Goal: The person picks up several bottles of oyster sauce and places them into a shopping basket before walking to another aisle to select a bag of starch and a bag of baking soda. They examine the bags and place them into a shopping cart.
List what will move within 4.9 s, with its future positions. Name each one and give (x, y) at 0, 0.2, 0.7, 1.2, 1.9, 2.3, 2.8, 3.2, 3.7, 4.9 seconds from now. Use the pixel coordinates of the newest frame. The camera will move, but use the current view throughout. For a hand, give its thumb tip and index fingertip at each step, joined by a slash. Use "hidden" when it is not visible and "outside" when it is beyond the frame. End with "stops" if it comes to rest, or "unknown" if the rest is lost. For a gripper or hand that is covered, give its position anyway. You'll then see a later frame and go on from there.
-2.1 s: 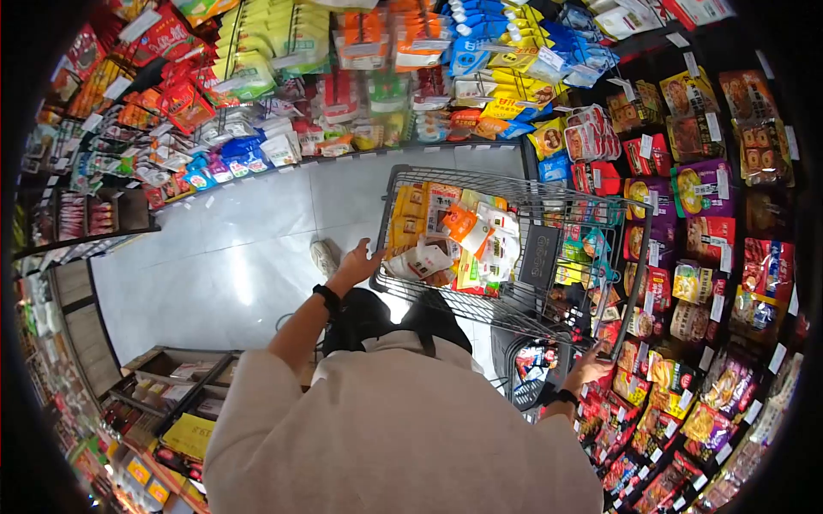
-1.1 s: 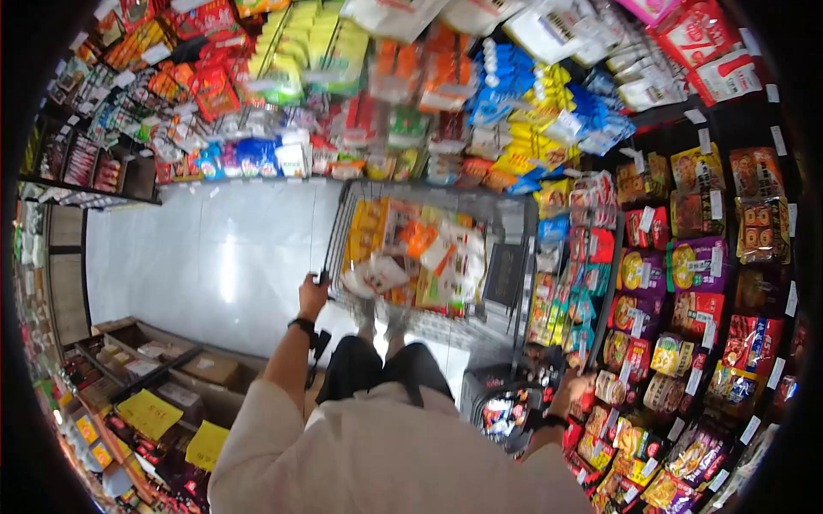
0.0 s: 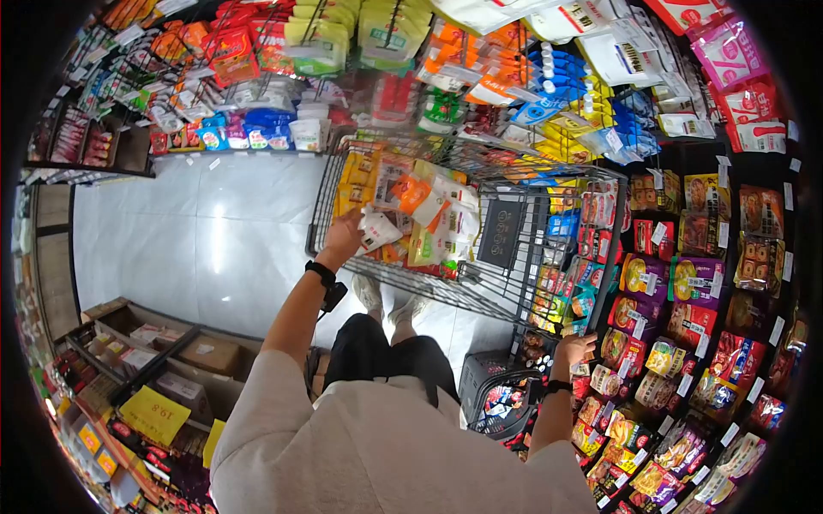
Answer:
white starch pouch with red stripe: (378, 229) (379, 231) (389, 226) (508, 231) (598, 253) (582, 172) (546, 75) (575, 45) (588, 55) (579, 28)
left hand: (360, 235)/(362, 213) (374, 226)/(382, 206) (373, 249)/(376, 247) (497, 251)/(498, 243) (619, 252)/(611, 242) (636, 156)/(626, 143) (594, 51)/(587, 45) (625, 22)/(623, 19) (627, 22)/(631, 17) (590, 50)/(585, 27)
right hand: (577, 336)/(597, 334) (576, 335)/(595, 332) (578, 331)/(599, 337) (570, 334)/(590, 330) (634, 293)/(647, 274) (650, 155)/(679, 135) (614, 60)/(633, 45) (620, 52)/(634, 44) (592, 52)/(623, 32) (522, 205)/(527, 195)

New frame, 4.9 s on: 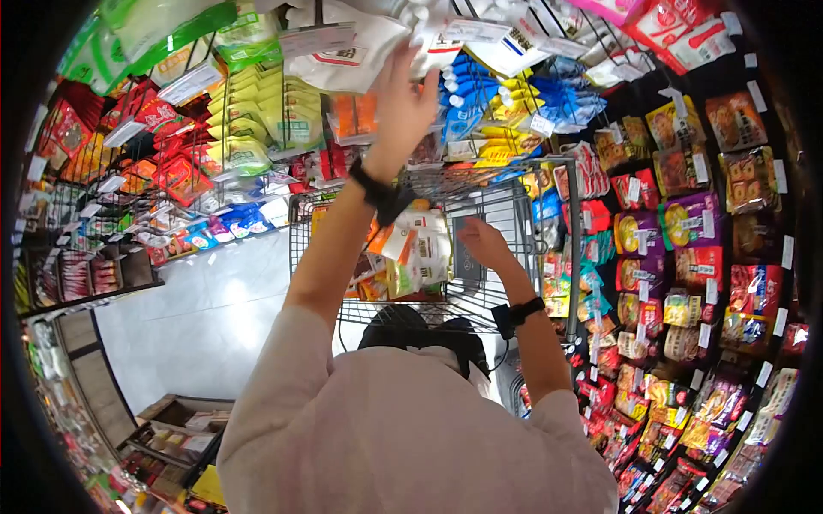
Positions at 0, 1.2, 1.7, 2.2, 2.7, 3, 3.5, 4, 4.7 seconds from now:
white baking soda pouch with purple stripe: (428, 244) (425, 240) (424, 239) (411, 268) (405, 252) (419, 255) (445, 290) (523, 340) (571, 308)
left hand: (437, 76)/(421, 55) (373, 301)/(365, 300) (372, 300)/(364, 300) (383, 308)/(366, 288) (393, 296)/(390, 277) (400, 302)/(404, 286) (438, 346)/(438, 325) (526, 406)/(523, 380) (572, 357)/(568, 336)
right hand: (457, 236)/(465, 221) (407, 266)/(428, 244) (408, 267)/(420, 255) (403, 281)/(410, 276) (423, 287)/(421, 269) (438, 297)/(444, 266) (466, 338)/(464, 316) (547, 388)/(550, 367) (593, 346)/(589, 328)

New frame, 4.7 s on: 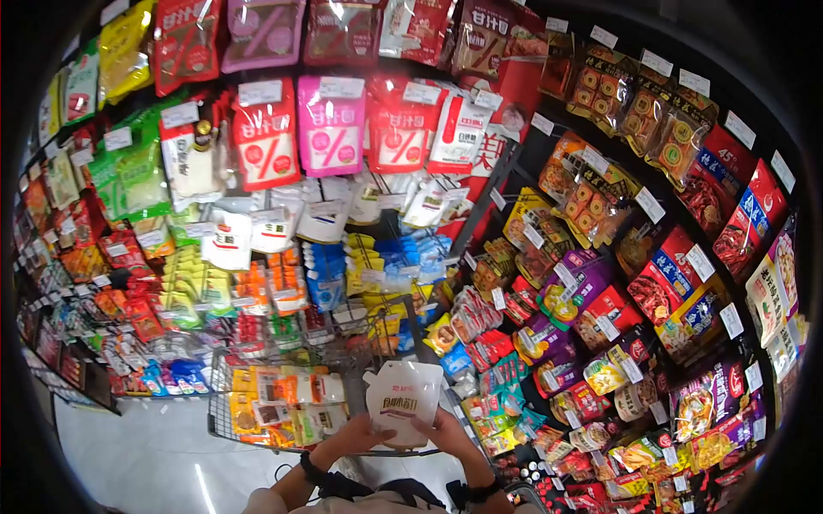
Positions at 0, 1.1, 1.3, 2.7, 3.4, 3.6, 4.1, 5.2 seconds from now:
white baking soda pouch with purple stripe: (403, 402) (482, 376) (478, 366) (426, 237) (424, 233) (423, 232) (423, 230) (424, 224)
left hand: (396, 436)/(394, 421) (493, 383)/(485, 375) (483, 378)/(477, 370) (424, 240)/(417, 239) (420, 235)/(416, 235) (417, 235)/(413, 235) (417, 229)/(414, 231) (417, 234)/(410, 238)
right hand: (413, 421)/(410, 409) (513, 330)/(510, 318) (499, 329)/(495, 323) (447, 203)/(448, 203) (446, 199)/(449, 195) (446, 198)/(450, 193) (449, 196)/(448, 193) (429, 218)/(438, 201)

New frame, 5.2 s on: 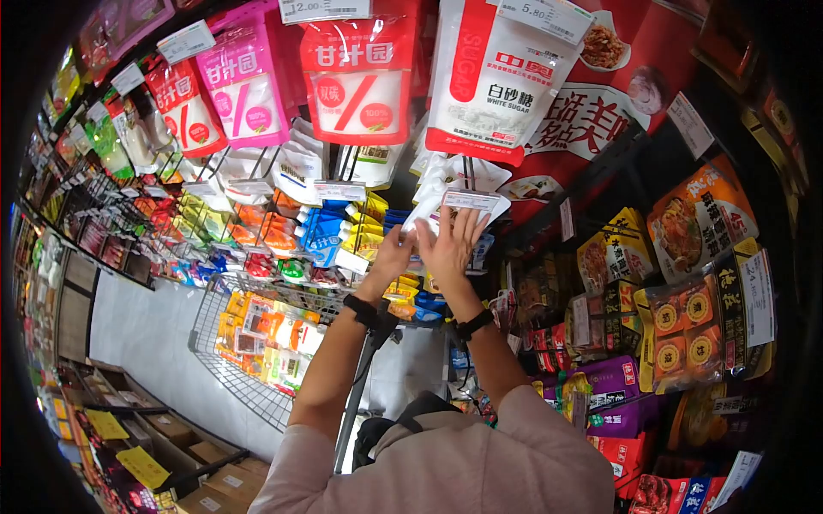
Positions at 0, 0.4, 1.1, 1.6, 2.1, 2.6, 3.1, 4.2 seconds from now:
white baking soda pouch with purple stripe: (444, 212) (457, 177) (452, 185) stops
white starch pouch with green stripe: (287, 369) (287, 369) (287, 369) (287, 369) (287, 369) (278, 365) (282, 366) (225, 360)
left hand: (412, 233)/(408, 230) (377, 285)/(377, 281) (283, 421)/(286, 415) (213, 448)/(217, 444) (195, 432)/(199, 429) (203, 364)/(204, 362) (226, 373)/(224, 375) (205, 352)/(220, 360)
right hand: (421, 222)/(447, 198) (424, 188)/(454, 156) (334, 392)/(354, 368) (244, 399)/(258, 382) (237, 360)/(248, 355) (284, 356)/(294, 356) (289, 368)/(296, 353) (230, 352)/(235, 351)

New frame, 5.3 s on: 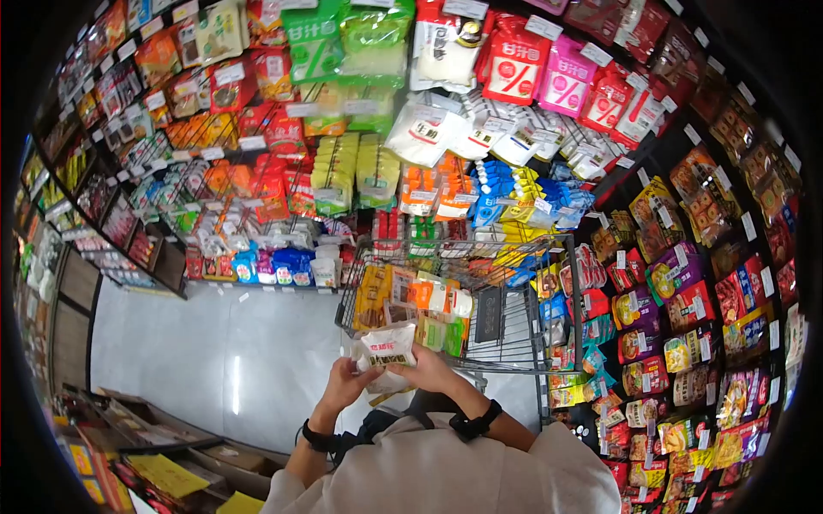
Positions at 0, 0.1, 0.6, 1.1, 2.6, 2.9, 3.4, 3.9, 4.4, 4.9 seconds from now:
white starch pouch with green stripe: (388, 355) (388, 360) (381, 343) (399, 334) (407, 369) (404, 375) (406, 377) (458, 363) (498, 352) (536, 341)
left hand: (380, 371)/(377, 362) (378, 374)/(375, 366) (379, 356)/(371, 335) (394, 358)/(386, 344) (402, 398)/(405, 389) (400, 399)/(402, 394) (398, 392)/(403, 396) (448, 382)/(445, 385) (483, 371)/(481, 367) (525, 364)/(521, 355)
right hand: (390, 368)/(391, 347) (390, 371)/(390, 352) (387, 353)/(386, 334) (402, 348)/(403, 332) (441, 338)/(425, 352) (431, 343)/(428, 363) (419, 343)/(430, 366) (471, 331)/(462, 350) (506, 334)/(490, 342) (531, 346)/(522, 343)

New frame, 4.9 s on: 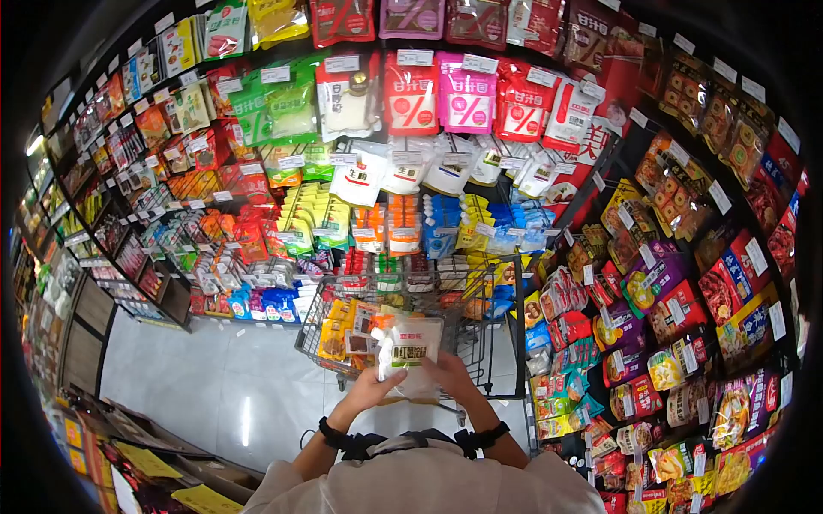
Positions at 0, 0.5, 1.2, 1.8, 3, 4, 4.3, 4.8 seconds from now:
white starch pouch with green stripe: (409, 352) (444, 356) (448, 360) (437, 358) (469, 339) (571, 327) (572, 316) (554, 278)
left hand: (403, 375)/(406, 367) (440, 376)/(439, 368) (444, 378)/(441, 370) (434, 374)/(429, 368) (459, 339)/(456, 341) (563, 335)/(559, 343) (568, 314)/(566, 315) (548, 283)/(545, 280)
right hand: (423, 361)/(418, 358) (457, 364)/(454, 357) (459, 364)/(455, 363) (449, 361)/(445, 360) (481, 336)/(479, 341) (580, 330)/(577, 334) (581, 323)/(577, 323) (566, 254)/(568, 237)

